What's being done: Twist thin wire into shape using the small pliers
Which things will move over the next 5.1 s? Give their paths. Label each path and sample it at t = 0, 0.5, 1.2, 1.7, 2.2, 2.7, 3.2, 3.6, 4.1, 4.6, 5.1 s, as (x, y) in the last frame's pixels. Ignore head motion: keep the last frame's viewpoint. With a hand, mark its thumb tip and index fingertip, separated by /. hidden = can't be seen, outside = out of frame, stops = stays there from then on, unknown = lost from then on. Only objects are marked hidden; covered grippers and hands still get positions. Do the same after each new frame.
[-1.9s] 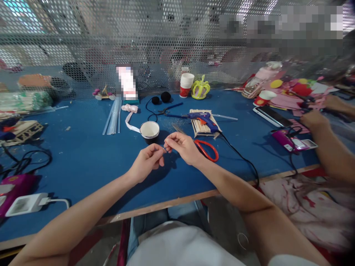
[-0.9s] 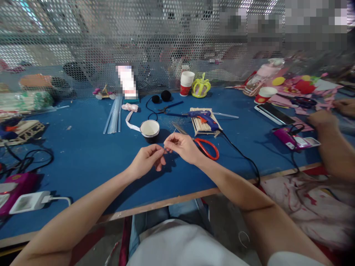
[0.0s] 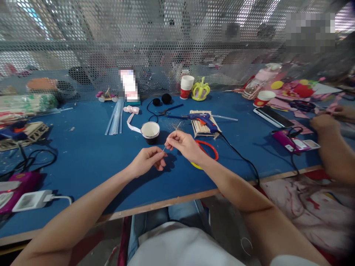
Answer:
thin metal wire: (170, 140) (171, 135) (174, 133) (175, 132) (176, 130) (172, 140) (173, 140) (175, 138) (170, 143) (164, 137) (163, 131)
black ribbon spool with white top: (150, 132) (150, 132) (137, 114) stops
thin black ribbon strip: (152, 115) (152, 115) (152, 115) (155, 110) (159, 124) (164, 136) (162, 140) (168, 138) (169, 141) (165, 140) (164, 136)
left hand: (166, 153)/(165, 158) (164, 152)/(162, 156) (137, 117)/(134, 115) (157, 116)/(157, 115) (155, 124)/(155, 125) (161, 135)/(158, 136) (162, 145)/(169, 134) (167, 136)/(163, 139) (172, 134)/(169, 137) (167, 126)/(164, 126) (164, 123)/(162, 125)
right hand: (167, 140)/(167, 141) (167, 140)/(167, 141) (172, 136)/(169, 138) (171, 137)/(168, 139) (171, 137)/(168, 139) (165, 143)/(162, 141) (167, 145)/(166, 152) (168, 142)/(167, 148) (163, 150)/(163, 156) (162, 153)/(163, 157) (162, 152)/(161, 155)

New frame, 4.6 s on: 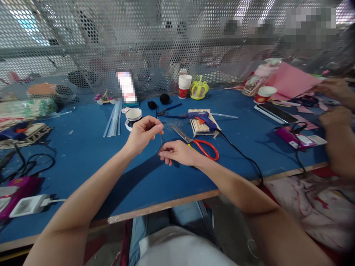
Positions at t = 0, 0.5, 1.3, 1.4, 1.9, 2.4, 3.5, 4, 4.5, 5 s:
thin metal wire: (161, 137) (159, 131) (157, 134) (157, 133) (154, 134) (156, 133) stops
thin black ribbon strip: (161, 140) (161, 137) (159, 134) (159, 133) (156, 134) (158, 134) stops
blue hot glue gun: (201, 118) (201, 118) (202, 115) (201, 110) (192, 113) (187, 122) stops
right hand: (159, 154)/(161, 158) (159, 152)/(159, 156) (204, 122)/(206, 119) (205, 119)/(209, 112) (184, 124)/(183, 126) (181, 131)/(185, 137) stops

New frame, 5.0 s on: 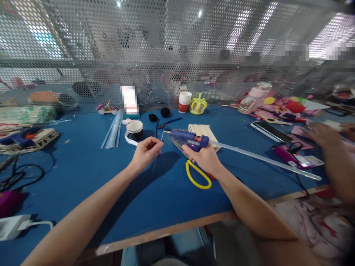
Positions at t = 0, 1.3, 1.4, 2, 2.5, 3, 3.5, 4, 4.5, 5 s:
thin metal wire: (159, 149) (159, 149) (159, 149) (159, 149) (156, 150) (159, 151) (159, 151) (160, 152) (165, 150) (177, 146)
thin black ribbon strip: (160, 150) (160, 150) (160, 150) (161, 151) (157, 151) (160, 152) (160, 152) (161, 153) (164, 146) (168, 140)
blue hot glue gun: (190, 138) (189, 137) (188, 137) (191, 135) (192, 135) (202, 127) (200, 132) (202, 130) (207, 133) (207, 133)
left hand: (163, 143)/(161, 146) (163, 143)/(161, 146) (163, 143)/(161, 145) (163, 144)/(162, 147) (162, 145)/(159, 148) (164, 146)/(161, 148) (164, 146)/(162, 148) (165, 147)/(163, 149) (168, 147)/(166, 149) (169, 149)/(170, 150)
right hand: (184, 146)/(188, 155) (184, 146)/(187, 152) (183, 147)/(186, 152) (185, 144)/(186, 150) (188, 145)/(187, 148) (201, 129)/(209, 139) (192, 142)/(206, 131) (196, 139)/(208, 128) (169, 146)/(168, 146) (181, 139)/(181, 142)

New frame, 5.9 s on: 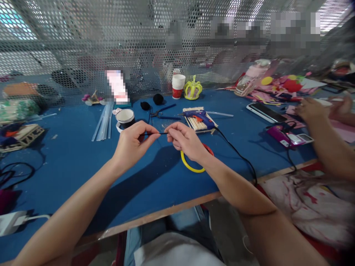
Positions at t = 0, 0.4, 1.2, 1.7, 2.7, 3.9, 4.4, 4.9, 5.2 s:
thin metal wire: (166, 133) (165, 132) (163, 133) (164, 134) (163, 135) (162, 135) (161, 138) (162, 135) (161, 139)
right hand: (169, 129)/(166, 133) (167, 133)/(165, 137) (165, 133)/(165, 139) (165, 133)/(165, 139) (165, 136)/(162, 136) (165, 138)/(165, 142) (164, 140)/(164, 144) (165, 137)/(165, 141) (165, 140)/(164, 145)

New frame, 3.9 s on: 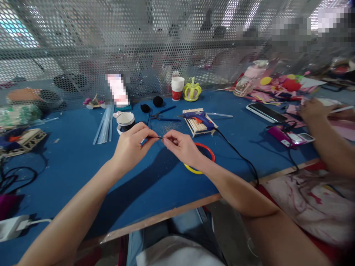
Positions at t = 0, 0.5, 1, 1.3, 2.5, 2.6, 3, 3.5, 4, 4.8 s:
thin metal wire: (162, 137) (161, 140) (162, 138) (162, 141) (160, 146) (161, 143) (162, 142) (162, 142) (161, 147) (161, 148)
thin black ribbon strip: (160, 137) (159, 139) (160, 138) (159, 140) (159, 146) (160, 142) (160, 142) (160, 142) (159, 147) (159, 148)
left hand: (156, 137)/(157, 137) (155, 136)/(157, 135) (156, 139)/(157, 138) (156, 138)/(156, 140) (158, 141)/(158, 144) (157, 140)/(157, 143) (157, 143)/(159, 144) stops
right hand: (165, 140)/(165, 144) (164, 142)/(165, 146) (165, 139)/(165, 143) (166, 142)/(164, 147) (164, 148)/(164, 152) (165, 144)/(165, 148) (166, 143)/(165, 148) (164, 144)/(165, 147) (166, 149)/(164, 154) (166, 151)/(165, 155)

